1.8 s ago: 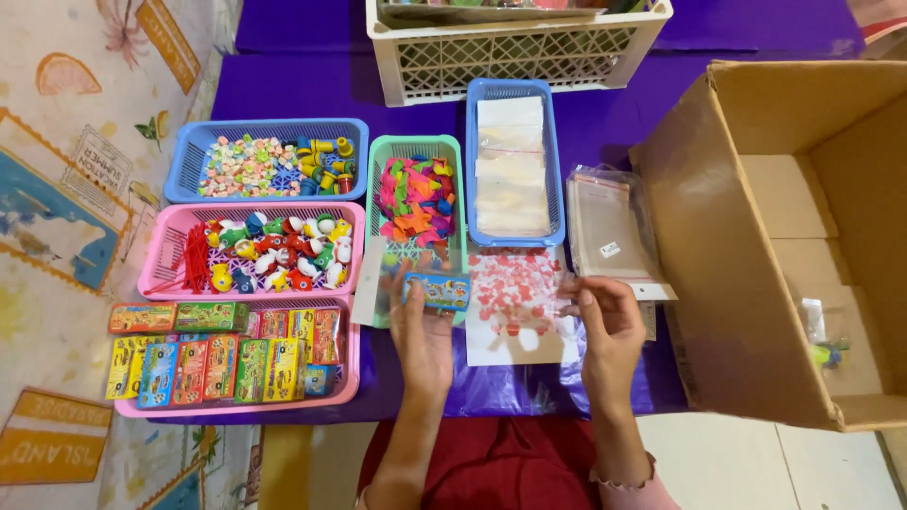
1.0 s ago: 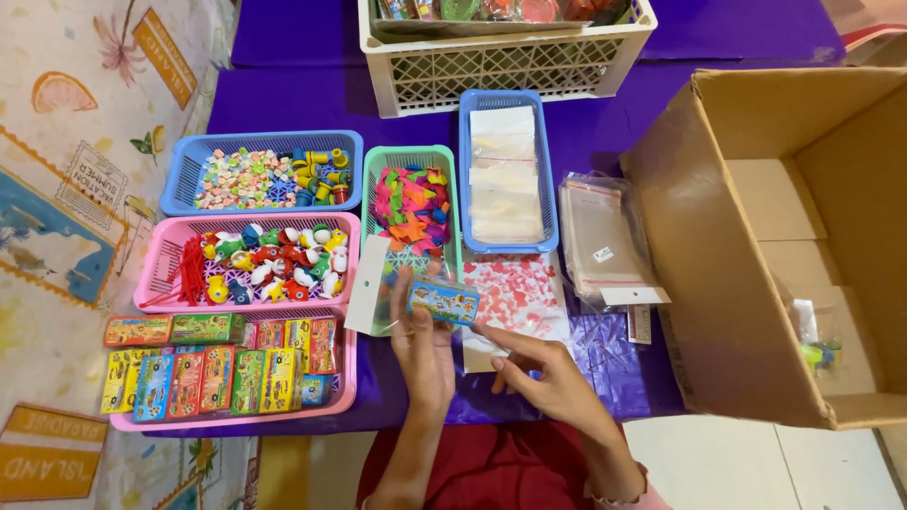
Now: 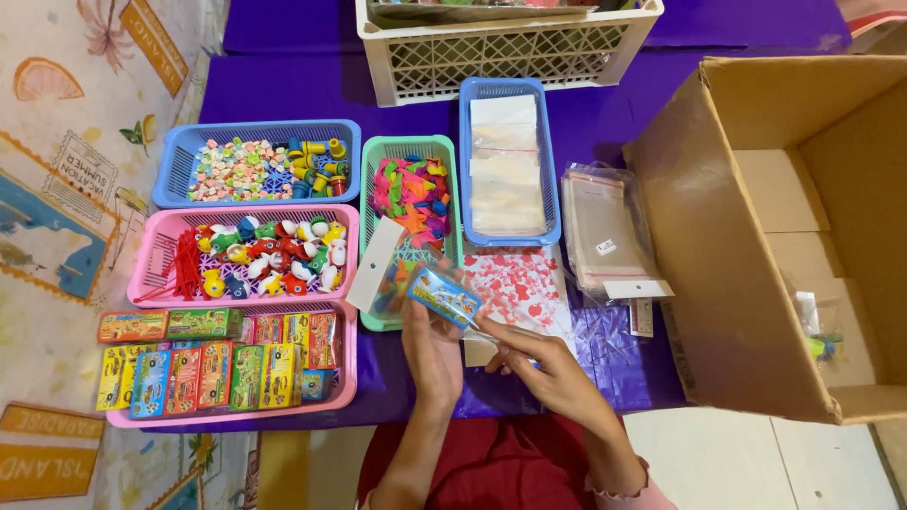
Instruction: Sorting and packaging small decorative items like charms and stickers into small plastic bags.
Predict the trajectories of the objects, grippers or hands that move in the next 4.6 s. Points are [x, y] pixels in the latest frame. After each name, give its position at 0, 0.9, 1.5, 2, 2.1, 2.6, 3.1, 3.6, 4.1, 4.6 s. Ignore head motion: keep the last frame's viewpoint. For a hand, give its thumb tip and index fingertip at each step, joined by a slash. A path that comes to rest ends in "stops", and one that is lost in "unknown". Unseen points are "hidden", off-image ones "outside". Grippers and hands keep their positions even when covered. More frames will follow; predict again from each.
small blue toy box: [444, 296] [433, 312] [433, 283] [482, 298] [496, 293] [520, 327] [504, 352] [503, 356] [511, 371] [495, 340]
clear plastic bag with white header: [432, 292] [425, 305] [452, 287] [497, 294] [509, 292] [518, 325] [505, 337] [506, 337] [505, 349] [496, 333]
left hand: [417, 307]/[419, 265] [415, 309]/[413, 276] [400, 288]/[405, 257] [459, 308]/[479, 283] [496, 315]/[508, 298] [445, 314]/[443, 293] [469, 310]/[477, 304] [462, 311]/[472, 306] [456, 305]/[468, 299] [450, 297]/[464, 292]
right hand: [501, 349]/[477, 318] [499, 353]/[474, 320] [560, 307]/[633, 256] [517, 311]/[527, 268] [533, 306]/[541, 265] [548, 307]/[548, 268] [525, 320]/[500, 302] [530, 316]/[503, 306] [525, 322]/[508, 315] [517, 318]/[513, 295]

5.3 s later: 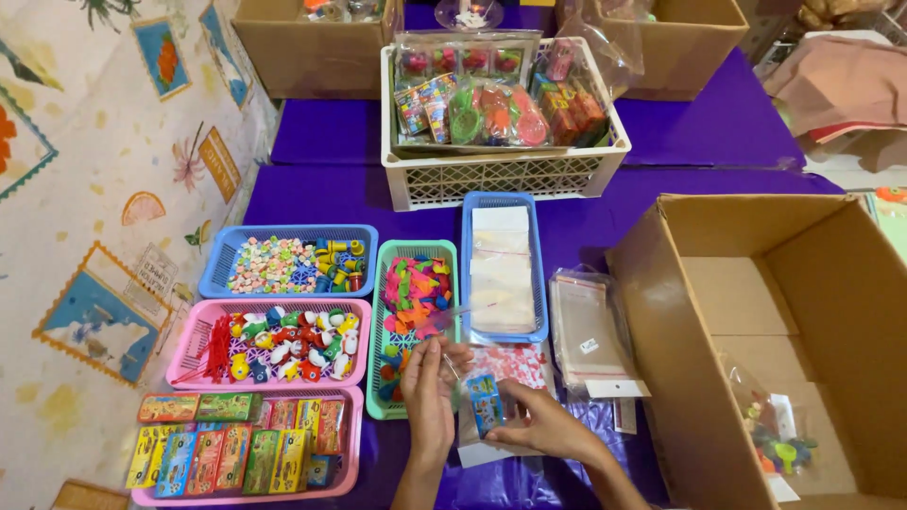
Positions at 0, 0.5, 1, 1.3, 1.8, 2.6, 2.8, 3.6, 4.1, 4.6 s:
small blue toy box: [485, 404] [491, 392] [478, 397] [478, 405] [487, 410] [497, 403] [494, 405] [486, 409] [483, 411] [475, 419]
clear plastic bag with white header: [478, 392] [486, 376] [471, 383] [474, 392] [480, 395] [487, 395] [485, 395] [478, 400] [482, 403] [473, 406]
left hand: [435, 345]/[448, 341] [439, 325]/[449, 321] [417, 343]/[429, 339] [418, 348]/[428, 343] [429, 352]/[435, 344] [432, 357]/[436, 348] [427, 358]/[436, 347] [426, 361]/[438, 350] [437, 363]/[452, 358] [422, 362]/[438, 357]
right hand: [488, 436]/[480, 398] [492, 430]/[491, 392] [483, 438]/[481, 398] [482, 447]/[477, 408] [497, 450]/[496, 414] [508, 427]/[497, 408] [510, 433]/[496, 413] [502, 436]/[500, 438] [493, 448]/[496, 427] [486, 461]/[491, 442]

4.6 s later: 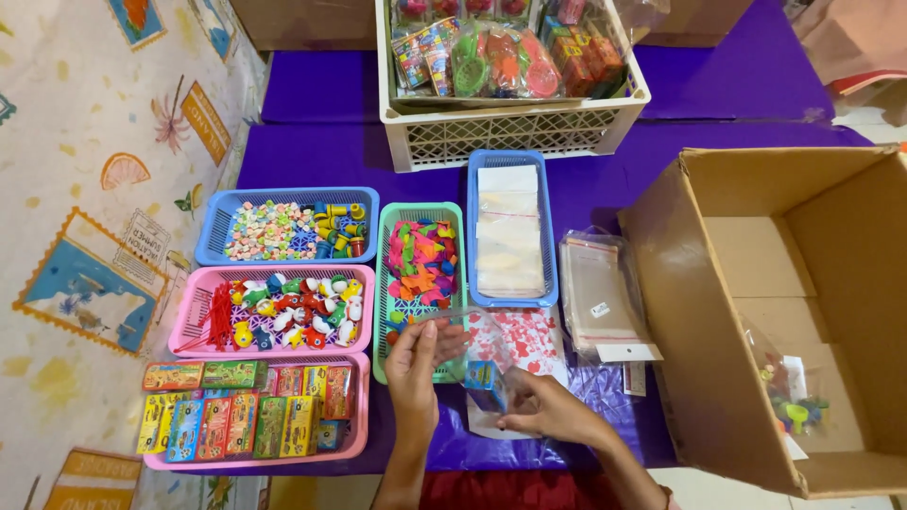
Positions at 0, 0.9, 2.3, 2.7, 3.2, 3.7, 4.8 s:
small blue toy box: [485, 385] [489, 382] [511, 382] [513, 384] [540, 372] [536, 374] [518, 389]
clear plastic bag with white header: [483, 373] [492, 377] [510, 376] [512, 371] [531, 360] [535, 359] [517, 386]
left hand: [430, 329]/[447, 324] [451, 341]/[468, 339] [477, 334]/[488, 329] [477, 330]/[486, 325] [522, 376]/[505, 347] [512, 373]/[512, 375] [484, 348]/[496, 346]
right hand: [497, 426]/[502, 408] [495, 428]/[500, 349] [501, 412]/[503, 371] [497, 417]/[503, 360] [520, 392]/[529, 337] [517, 392]/[531, 340] [528, 388]/[527, 353]

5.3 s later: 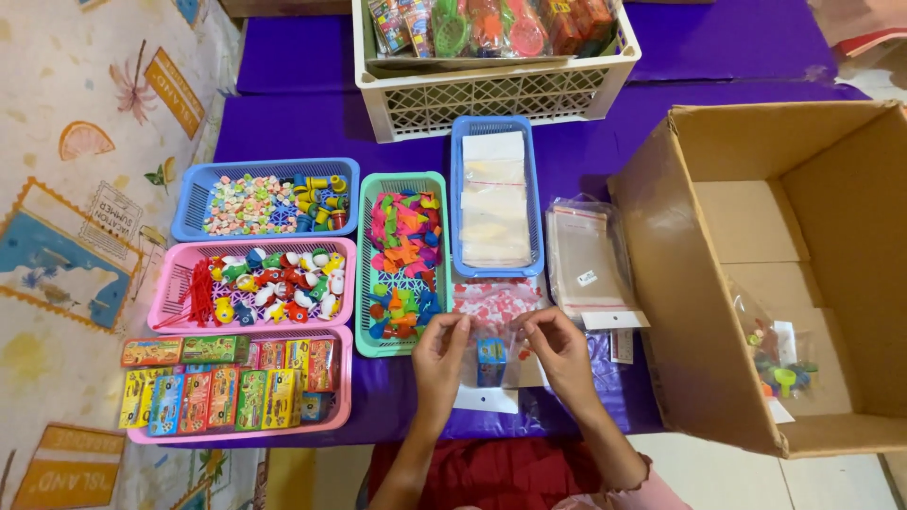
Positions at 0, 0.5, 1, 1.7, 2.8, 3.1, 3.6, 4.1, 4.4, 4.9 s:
small blue toy box: [490, 360] [493, 364] [506, 365] [512, 348] [509, 364] [509, 368] hidden hidden hidden hidden
clear plastic bag with white header: [489, 357] [490, 362] [504, 360] [513, 349] [512, 369] [512, 372] [506, 380] [507, 380] [503, 386] [497, 394]
left hand: [464, 321]/[469, 320] [463, 323]/[470, 322] [470, 311]/[477, 310] [504, 299]/[515, 277] [496, 324]/[502, 313] [495, 329]/[501, 316] [489, 331]/[490, 314] [495, 342]/[496, 329] [492, 347]/[496, 332] [483, 348]/[488, 331]
right hand: [526, 323]/[523, 328] [521, 329]/[519, 316] [530, 319]/[525, 311] [517, 299]/[512, 294] [501, 314]/[500, 307] [497, 314]/[496, 308] [490, 321]/[492, 313] [499, 324]/[497, 323] [501, 328]/[497, 326] [493, 335]/[491, 334]

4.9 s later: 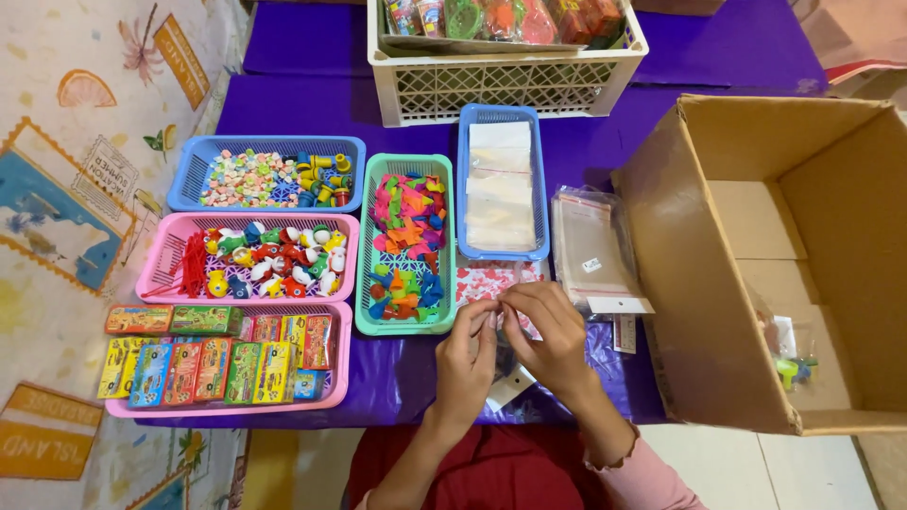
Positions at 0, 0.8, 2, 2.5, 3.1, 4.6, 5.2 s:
clear plastic bag with white header: [506, 366] [502, 366] [510, 361] [510, 356] [508, 354] [495, 334] [490, 331]
thin adhesive backing strip: hidden hidden hidden hidden hidden [510, 278] [533, 268]
left hand: [492, 321]/[497, 304] [490, 322]/[491, 303] [496, 316]/[498, 298] [497, 311]/[499, 293] [497, 314]/[498, 292] [487, 298]/[496, 283] [461, 303]/[470, 286]
right hand: [505, 303]/[503, 302] [497, 300]/[490, 291] [504, 293]/[505, 292] [506, 289]/[506, 285] [500, 288]/[503, 285] [533, 260]/[527, 263] [576, 252]/[569, 255]

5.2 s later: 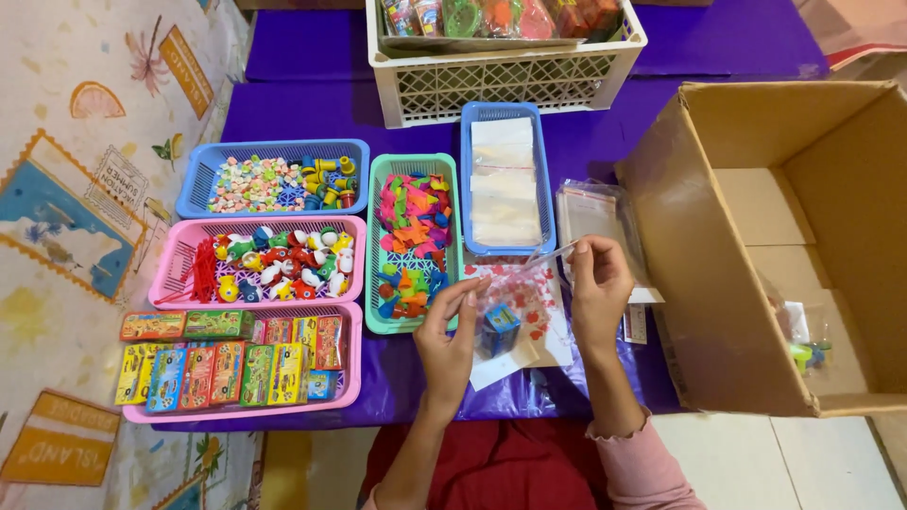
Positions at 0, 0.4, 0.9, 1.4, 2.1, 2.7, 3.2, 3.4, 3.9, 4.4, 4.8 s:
thin adhesive backing strip: [543, 259] [545, 257] [554, 258] [640, 250] hidden hidden hidden hidden hidden hidden hidden
left hand: [473, 295]/[482, 279] [464, 288]/[471, 273] [460, 290]/[467, 275] [448, 287]/[452, 272] [445, 286]/[450, 273] [445, 287]/[449, 274] [446, 288]/[451, 276] [446, 289]/[452, 277] [446, 291]/[453, 280] [454, 295]/[458, 283] [487, 313]/[495, 303]
right hand: [585, 242]/[578, 245] [597, 242]/[589, 245] [614, 247]/[604, 247] [665, 249]/[654, 247] [577, 312]/[573, 309] [582, 344]/[575, 323] [601, 340]/[585, 327] [611, 328]/[600, 318] [645, 316]/[634, 285] [612, 306]/[615, 307] [527, 333]/[551, 266]

